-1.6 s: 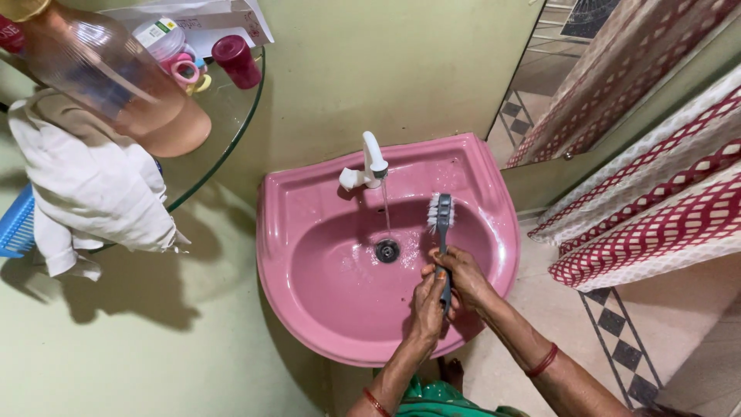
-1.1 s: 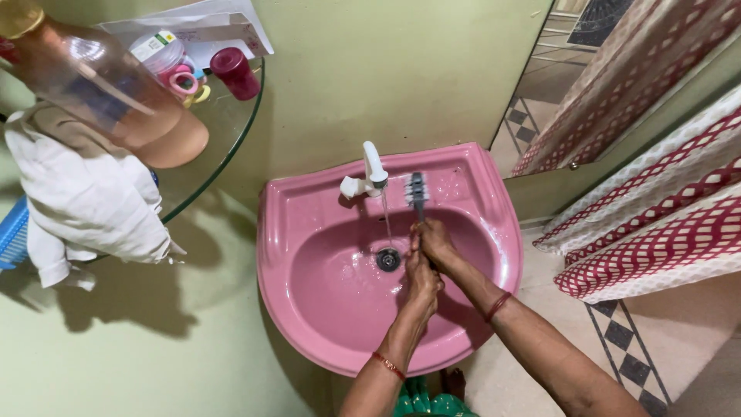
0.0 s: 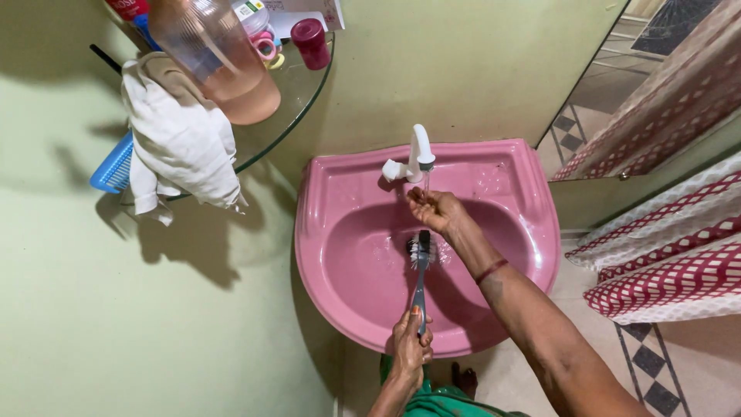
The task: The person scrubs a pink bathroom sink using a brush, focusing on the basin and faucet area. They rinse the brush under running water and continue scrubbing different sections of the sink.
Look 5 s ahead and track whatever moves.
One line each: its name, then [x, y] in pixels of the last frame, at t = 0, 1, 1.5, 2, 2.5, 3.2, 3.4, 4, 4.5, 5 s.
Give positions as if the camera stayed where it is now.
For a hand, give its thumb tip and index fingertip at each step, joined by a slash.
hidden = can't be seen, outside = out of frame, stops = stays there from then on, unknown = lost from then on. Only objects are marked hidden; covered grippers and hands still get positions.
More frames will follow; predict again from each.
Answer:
grey scrub brush with white bristles: [420, 281] [385, 298] [384, 297] [374, 298] [371, 300] [366, 305] [366, 306] [378, 311] [394, 300] [398, 294]
left hand: [415, 311]/[426, 322] [383, 327]/[397, 339] [380, 327]/[396, 338] [373, 327]/[389, 339] [371, 328]/[386, 338] [366, 331]/[382, 341] [365, 332]/[381, 343] [377, 338]/[393, 347] [391, 330]/[404, 339] [394, 322]/[407, 332]
right hand: [427, 192]/[415, 191] [431, 178]/[420, 179] [434, 181]/[423, 182] [440, 180]/[426, 177] [382, 168]/[372, 172] [365, 186]/[355, 191] [406, 181]/[396, 178] [456, 170]/[443, 168] [435, 198]/[426, 196] [507, 182]/[510, 193]

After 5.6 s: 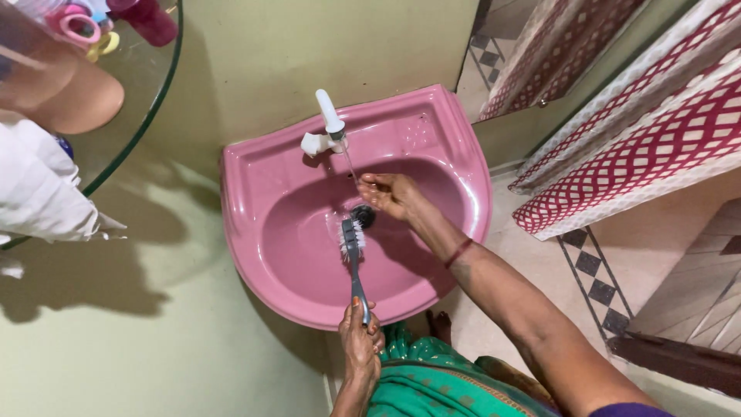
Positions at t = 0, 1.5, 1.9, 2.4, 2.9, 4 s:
grey scrub brush with white bristles: [355, 272] [297, 304] [297, 309] [297, 299] [309, 294] [305, 214]
left hand: [355, 301]/[371, 306] [303, 339]/[322, 341] [303, 341]/[321, 343] [304, 333]/[323, 336] [316, 325]/[334, 328] [308, 246]/[321, 242]
right hand: [381, 176]/[367, 180] [324, 215]/[317, 226] [347, 155]/[337, 163] [359, 157]/[348, 163] [332, 279]/[335, 290] [306, 213]/[303, 223]

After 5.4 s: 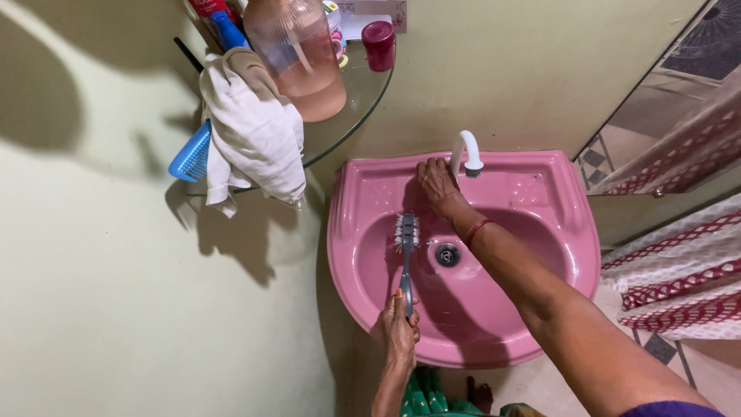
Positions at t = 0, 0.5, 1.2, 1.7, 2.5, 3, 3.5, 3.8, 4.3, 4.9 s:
grey scrub brush with white bristles: [406, 265] [410, 271] [490, 232] [517, 240] [425, 245] [419, 243] [397, 248] [433, 241] [485, 240] [516, 239]
left hand: [399, 291]/[414, 303] [404, 296]/[423, 307] [487, 261]/[496, 267] [503, 266]/[510, 281] [424, 276]/[436, 272] [416, 276]/[428, 270] [398, 279]/[407, 270] [425, 275]/[442, 278] [468, 270]/[481, 268] [509, 265]/[511, 273]
right hand: [437, 187]/[431, 172] [419, 227]/[424, 212] [489, 233]/[476, 235] [515, 244]/[500, 248] [423, 250]/[416, 256] [417, 251]/[411, 258] [397, 255]/[394, 266] [431, 248]/[425, 254] [479, 246]/[470, 249] [511, 240]/[504, 247]

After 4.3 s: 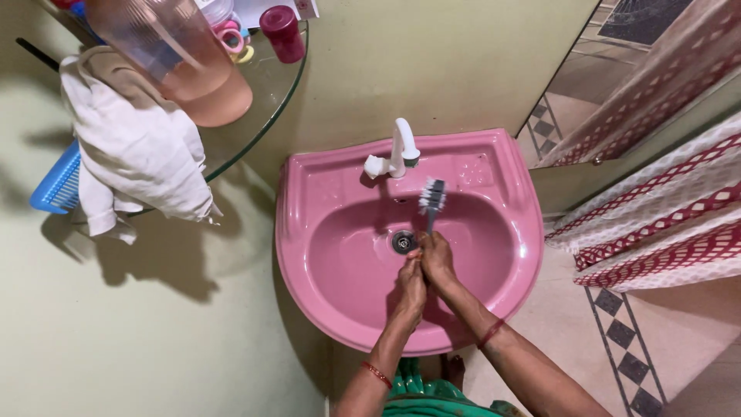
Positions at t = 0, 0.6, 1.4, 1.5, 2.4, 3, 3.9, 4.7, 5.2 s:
grey scrub brush with white bristles: [430, 228] [457, 226] [490, 216] [486, 202] [500, 213] [511, 205] [495, 199] [496, 208] [515, 212]
left hand: [414, 260]/[428, 256] [450, 253]/[454, 260] [436, 292]/[441, 295] [434, 293]/[439, 294] [410, 302]/[418, 296] [424, 293]/[434, 290] [452, 290]/[458, 288] [450, 286]/[456, 286] [450, 283]/[454, 282]
right hand: [424, 234]/[416, 238] [453, 227]/[447, 234] [496, 223]/[492, 206] [491, 202]/[488, 187] [504, 210]/[497, 198] [519, 206]/[510, 193] [501, 199]/[490, 186] [504, 206]/[494, 196] [524, 212]/[515, 198]

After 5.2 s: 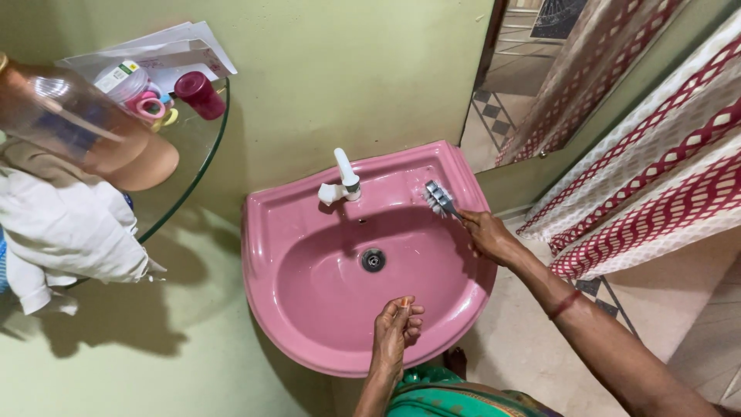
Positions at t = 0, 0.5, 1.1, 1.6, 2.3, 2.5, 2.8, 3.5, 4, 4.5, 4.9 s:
grey scrub brush with white bristles: [462, 220] [453, 177] [468, 179] [485, 242] [489, 239] [491, 251] [489, 280] [500, 304] [516, 320] [504, 335] [387, 365]
left hand: [406, 302]/[413, 299] [422, 296]/[429, 301] [447, 287]/[452, 294] [454, 291]/[460, 293] [489, 274]/[500, 278] [494, 283]/[505, 295] [495, 308]/[511, 322] [495, 342]/[504, 351] [408, 384]/[417, 382] [400, 397]/[409, 392] [406, 412]/[415, 400]
right hand: [469, 219]/[461, 207] [454, 178]/[449, 161] [468, 172]/[456, 168] [491, 249]/[489, 227] [491, 231]/[482, 230] [485, 240]/[476, 245] [485, 266]/[474, 268] [495, 292]/[483, 294] [505, 315]/[496, 314] [494, 334]/[499, 337] [373, 363]/[380, 365]

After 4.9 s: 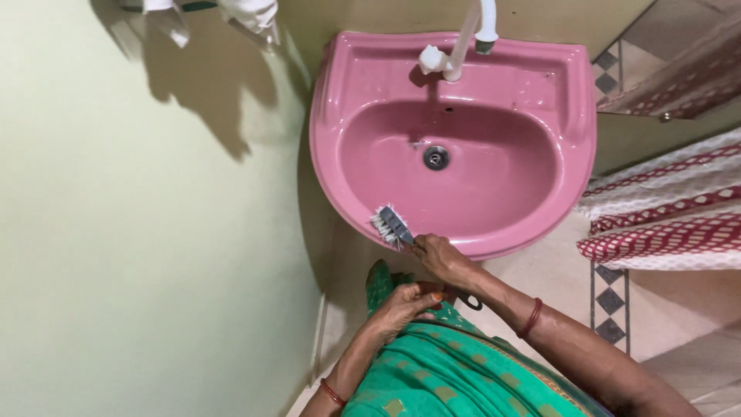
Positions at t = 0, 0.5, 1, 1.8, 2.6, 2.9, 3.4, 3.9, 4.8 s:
grey scrub brush with white bristles: [425, 255] [364, 218] [336, 195] [351, 207] [401, 271] [390, 258] [408, 266] [481, 291] [536, 284]
left hand: [439, 296]/[444, 292] [379, 249]/[401, 249] [344, 216]/[364, 232] [366, 241]/[378, 240] [415, 305]/[435, 307] [410, 291]/[429, 287] [406, 301]/[417, 306] [411, 309]/[424, 309] [437, 307]/[445, 310]
right hand: [414, 247]/[417, 253] [354, 206]/[356, 219] [331, 190]/[326, 200] [337, 200]/[340, 214] [390, 266]/[385, 273] [385, 256]/[382, 265] [402, 263]/[399, 269] [477, 286]/[467, 294] [538, 279]/[520, 283]

